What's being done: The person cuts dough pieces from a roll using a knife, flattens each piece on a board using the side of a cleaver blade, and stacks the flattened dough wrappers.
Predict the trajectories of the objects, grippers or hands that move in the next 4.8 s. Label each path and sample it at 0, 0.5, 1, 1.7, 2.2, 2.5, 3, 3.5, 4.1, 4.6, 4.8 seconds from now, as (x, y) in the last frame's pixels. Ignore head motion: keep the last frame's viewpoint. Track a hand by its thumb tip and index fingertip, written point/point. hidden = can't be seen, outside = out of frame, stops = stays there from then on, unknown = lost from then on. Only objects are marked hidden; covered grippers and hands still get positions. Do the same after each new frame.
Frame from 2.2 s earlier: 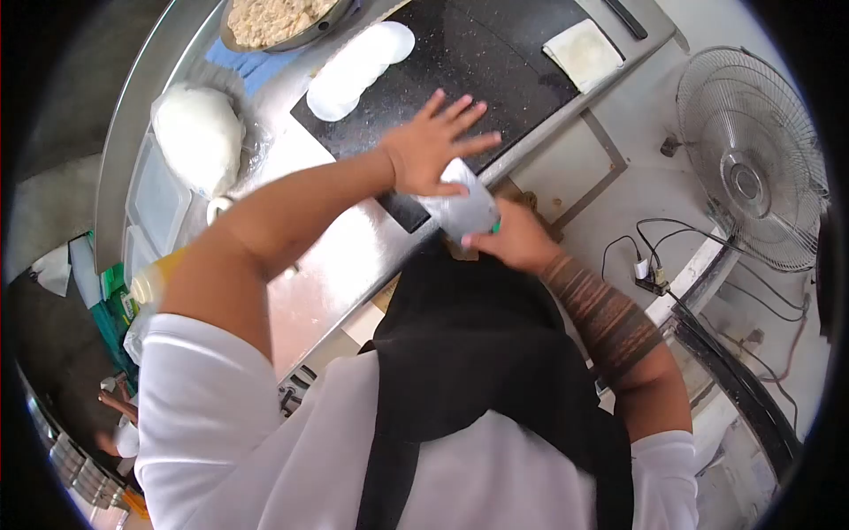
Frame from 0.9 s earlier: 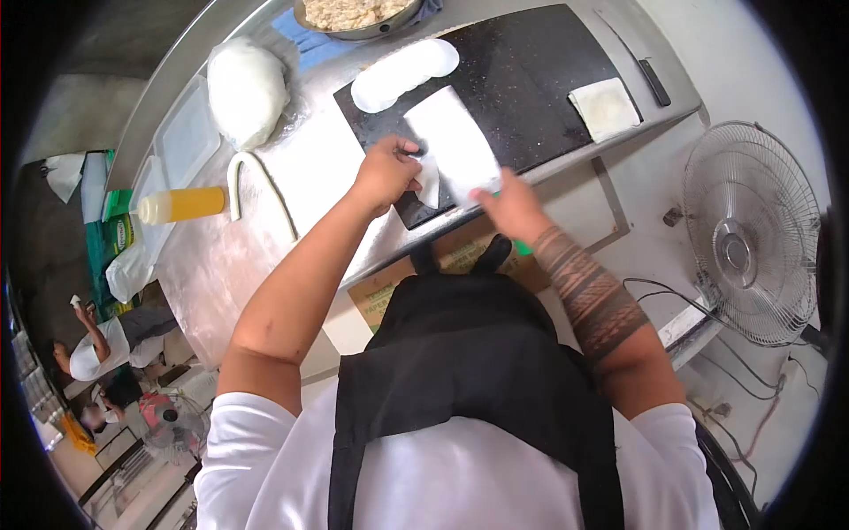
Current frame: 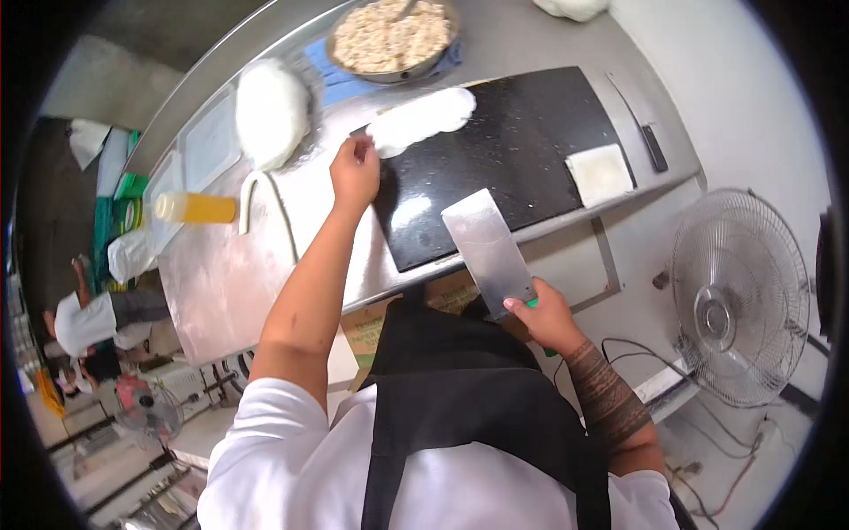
cleaver with green handle: (490, 254) (287, 222) (216, 246) (274, 230) (510, 238) (508, 230) (527, 254) (593, 210) (462, 279) (467, 219) (451, 274)
long white dough roll: (260, 175) (250, 179) (248, 201) (264, 198) stops
white dough piece: hidden hidden hidden (204, 271) (227, 287) (300, 263) (414, 245) hidden hidden (410, 229) (410, 229)
left hand: (372, 148)/(367, 140) (257, 234)/(233, 232) (246, 264)/(240, 261) (240, 275)/(233, 263) (230, 284)/(230, 283) (314, 259)/(309, 248) (435, 259)/(444, 217) (485, 273)/(514, 223) (474, 271)/(506, 231) (478, 207)/(512, 169) (461, 273)/(503, 239)
right hand: (509, 300)/(518, 287) (322, 247)/(331, 234) (242, 246)/(242, 240) (303, 256)/(317, 242) (507, 280)/(512, 288) (508, 274)/(512, 279) (533, 294)/(540, 300) (578, 239)/(575, 251) (464, 313)/(479, 294) (461, 258)/(487, 244) (449, 303)/(476, 285)

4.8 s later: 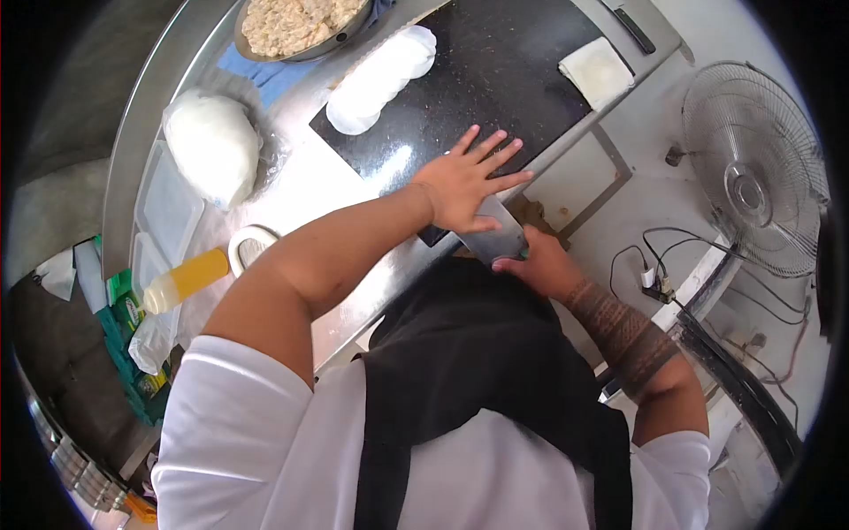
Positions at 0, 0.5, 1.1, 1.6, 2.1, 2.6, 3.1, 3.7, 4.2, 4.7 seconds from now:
cleaver with green handle: (486, 228) (483, 209) (482, 209) (496, 173) (508, 134) (534, 187) (466, 208) (483, 202) (236, 284) (221, 309)
white dough piece: (446, 211) (446, 211) (446, 211) (446, 211) (446, 211) (452, 203) (525, 181) (345, 120) hidden hidden
left hand: (497, 223)/(528, 171) (492, 193)/(527, 141) (488, 194)/(523, 144) (505, 159)/(540, 106) (512, 89)/(518, 48) (436, 166)/(432, 152) (454, 127)/(453, 102) (337, 114)/(332, 100) (261, 291)/(244, 297) (252, 296)/(244, 294)
right hand: (496, 258)/(514, 228) (493, 247)/(508, 217) (492, 244)/(503, 218) (503, 218)/(519, 191) (524, 171)/(543, 151) (565, 243)/(578, 222) (490, 240)/(509, 219) (513, 252)/(527, 239) (276, 277)/(276, 268) (247, 289)/(246, 285)

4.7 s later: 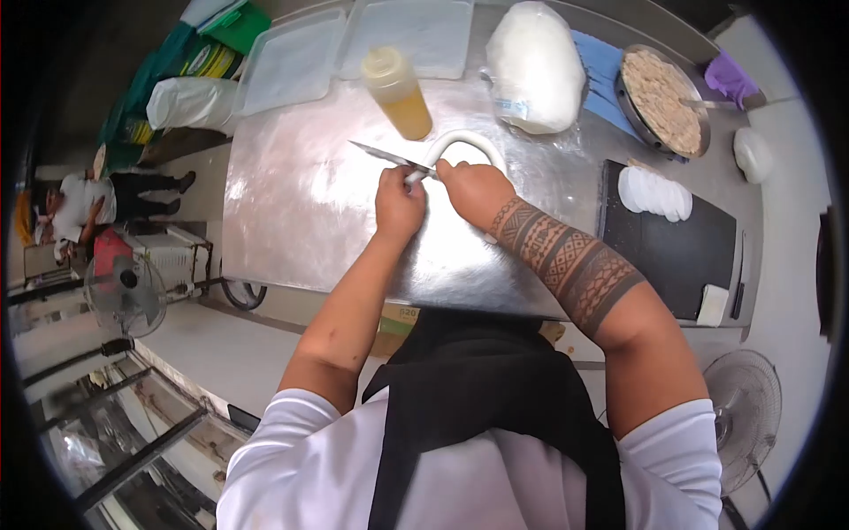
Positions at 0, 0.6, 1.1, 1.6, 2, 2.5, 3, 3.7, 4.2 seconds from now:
cleaver with green handle: (395, 159) (656, 315) (704, 334) (693, 324) (625, 318) (639, 303) (643, 312) (660, 306) (662, 310)
long white dough roll: (464, 136) (502, 154) stops
white dough piece: (413, 179) (639, 297) hidden hidden hidden (664, 307) stops
left hand: (416, 183)/(409, 173) (624, 293)/(633, 287) (659, 330)/(681, 299) (651, 340)/(679, 309) (630, 318)/(660, 304) unknown
right hand: (453, 181)/(451, 177) (634, 346)/(634, 342) (685, 362)/(679, 363) (673, 347)/(668, 348) (618, 347)/(623, 329) (635, 331)/(644, 321) (631, 338)/(640, 329) (648, 329)/(655, 320) (652, 332)/(658, 325)

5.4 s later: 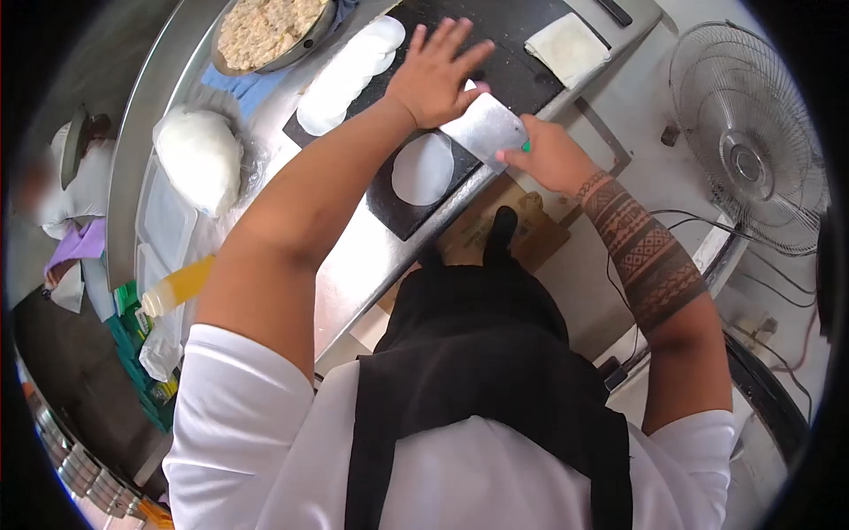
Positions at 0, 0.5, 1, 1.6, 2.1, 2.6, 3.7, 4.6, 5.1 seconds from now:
cleaver with green handle: (483, 127) (507, 179) (423, 210) (443, 200) (301, 228) (293, 279) (585, 41) (474, 222) (448, 158)
white dough piece: (423, 170) (412, 183) (409, 163) (330, 77) hidden hidden hidden hidden hidden
white dough piece: hidden hidden hidden hidden hidden (301, 276) hidden hidden (424, 175)
left hand: (485, 89)/(492, 46) (414, 151)/(403, 140) (395, 137)/(395, 116) (326, 65)/(323, 58) (298, 274)/(274, 284) (297, 278)/(290, 284) (502, 196)/(495, 131) (478, 211)/(492, 155) (449, 144)/(470, 92)
right hand: (503, 156)/(520, 138) (545, 232)/(558, 208) (450, 237)/(468, 218) (480, 244)/(492, 225) (361, 237)/(358, 219) (321, 258)/(323, 255) (595, 105)/(598, 123) (490, 256)/(500, 224) (464, 199)/(484, 172)

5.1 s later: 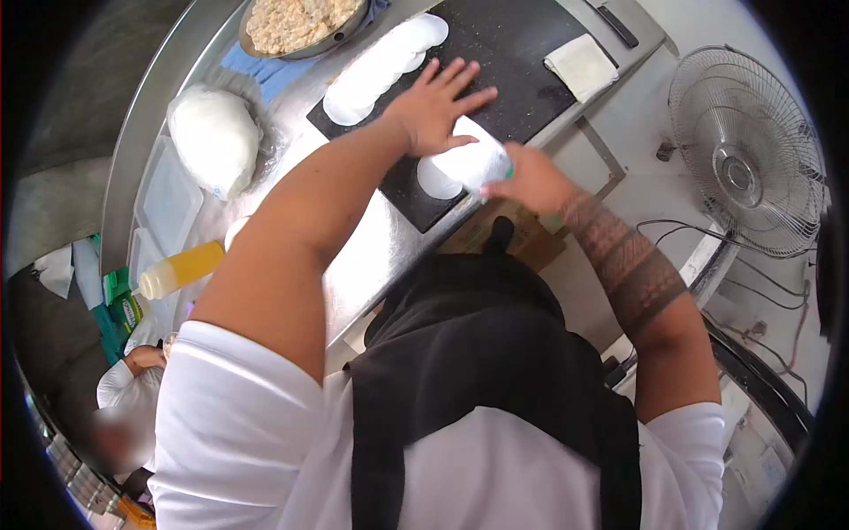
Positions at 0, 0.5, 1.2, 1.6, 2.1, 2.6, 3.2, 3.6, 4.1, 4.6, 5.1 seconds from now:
cleaver with green handle: (472, 156) (485, 146) (486, 166) (515, 137) (511, 154) (511, 202) (453, 199) (484, 182) (498, 177) (497, 179) (384, 195)
white dough piece: (439, 176) (439, 176) (439, 176) (439, 176) (439, 176) (442, 178) (428, 146) (445, 9) (430, 25) (426, 26) hidden
left hand: (472, 143)/(497, 96) (486, 132)/(510, 86) (487, 156)/(520, 106) (518, 122)/(545, 78) (514, 137)/(541, 96) (466, 159)/(451, 160) (433, 148)/(433, 128) (424, 8)/outside (408, 21)/(410, 20) (408, 52)/(417, 42) (317, 254)/(283, 255)
right hand: (486, 195)/(504, 172) (493, 184)/(514, 159) (489, 208)/(504, 180) (522, 170)/(537, 146) (519, 185)/(531, 164) (547, 241)/(561, 221) (474, 223)/(488, 203) (520, 226)/(536, 213) (529, 221)/(546, 213) (525, 226)/(541, 215) (443, 230)/(442, 210)

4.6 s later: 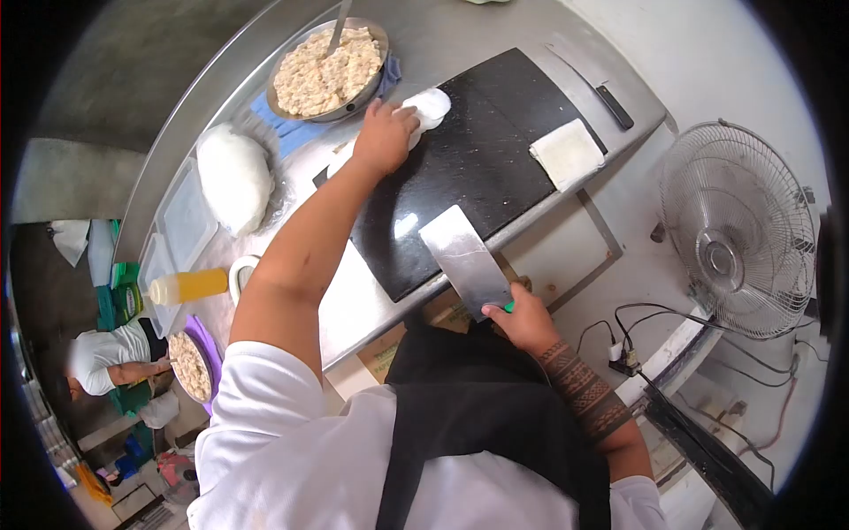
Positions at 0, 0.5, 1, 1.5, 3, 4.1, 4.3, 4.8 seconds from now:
cleaver with green handle: (467, 262) (363, 265) (274, 308) (374, 251) (430, 279) (456, 255) (448, 245) (463, 235)
white dough piece: hidden hidden (269, 314) (296, 301) hidden (406, 255) stops
left hand: (405, 133)/(415, 124) (304, 303)/(275, 297) (282, 309)/(273, 307) (313, 301)/(305, 287) (436, 269)/(456, 224) (458, 245)/(484, 201) (452, 232)/(484, 189) (471, 221)/(503, 184)
right hand: (486, 308)/(505, 298) (408, 304)/(410, 286) (306, 298)/(303, 295) (411, 289)/(424, 284) (443, 309)/(456, 286) (457, 284)/(481, 265) (446, 276)/(465, 257) (460, 269)/(479, 254)

